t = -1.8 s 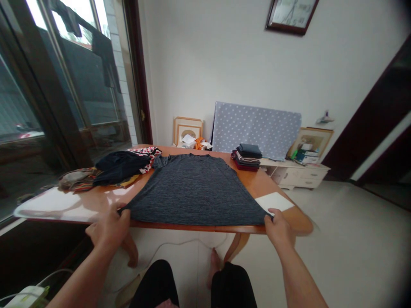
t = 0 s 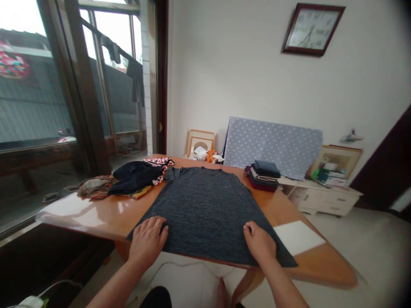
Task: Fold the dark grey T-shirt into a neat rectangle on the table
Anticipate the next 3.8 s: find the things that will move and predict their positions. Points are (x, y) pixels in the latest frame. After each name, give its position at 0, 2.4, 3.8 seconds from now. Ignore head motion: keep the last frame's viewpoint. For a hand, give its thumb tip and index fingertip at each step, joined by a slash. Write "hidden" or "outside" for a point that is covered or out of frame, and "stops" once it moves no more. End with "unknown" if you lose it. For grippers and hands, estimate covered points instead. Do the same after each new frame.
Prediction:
dark grey T-shirt: (207, 212) (200, 190) (203, 198)
left hand: (166, 228)/(166, 223) (178, 161)/(176, 160) (187, 178)/(186, 177)
right hand: (247, 228)/(246, 229) (199, 187)/(198, 190) (199, 186)/(197, 189)

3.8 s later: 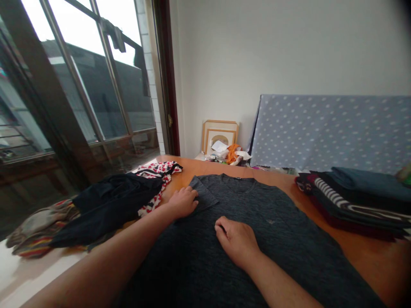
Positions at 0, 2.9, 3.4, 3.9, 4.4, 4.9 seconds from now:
dark grey T-shirt: (228, 240) (238, 277) (238, 277) (232, 273) (237, 270) hidden

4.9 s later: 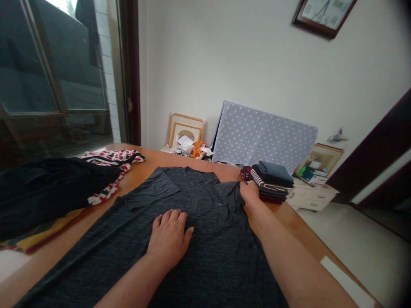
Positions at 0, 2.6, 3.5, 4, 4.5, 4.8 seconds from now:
dark grey T-shirt: hidden (189, 236) (195, 241) stops

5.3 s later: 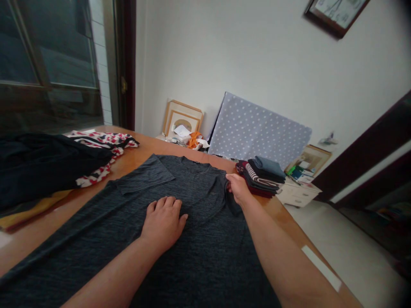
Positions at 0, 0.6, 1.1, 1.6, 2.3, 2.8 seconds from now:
dark grey T-shirt: (185, 231) (187, 233) (188, 235) (185, 245) stops
left hand: (185, 215)/(182, 206) (186, 215)/(182, 206) (190, 217)/(186, 208) (192, 223)/(188, 212) (192, 216)/(185, 210) (165, 189)/(167, 193)
right hand: (227, 176)/(224, 179) (246, 199)/(247, 201) (251, 210)/(254, 216) (250, 235)/(251, 236) (299, 306)/(288, 295) outside

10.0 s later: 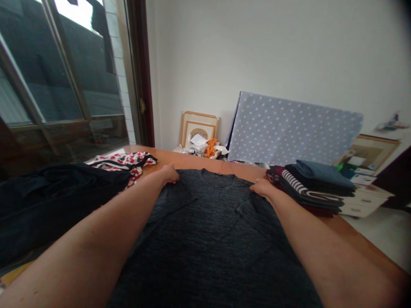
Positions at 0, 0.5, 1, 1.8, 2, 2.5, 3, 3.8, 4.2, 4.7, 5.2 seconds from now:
dark grey T-shirt: (212, 240) (215, 238) (216, 272) (213, 289) (212, 286) (216, 291) (217, 303) (221, 294) (220, 295) outside (205, 294)
left hand: (180, 181)/(176, 174) (179, 169)/(177, 167) (168, 183)/(168, 182) outside/(136, 305) outside/(155, 296) outside unknown

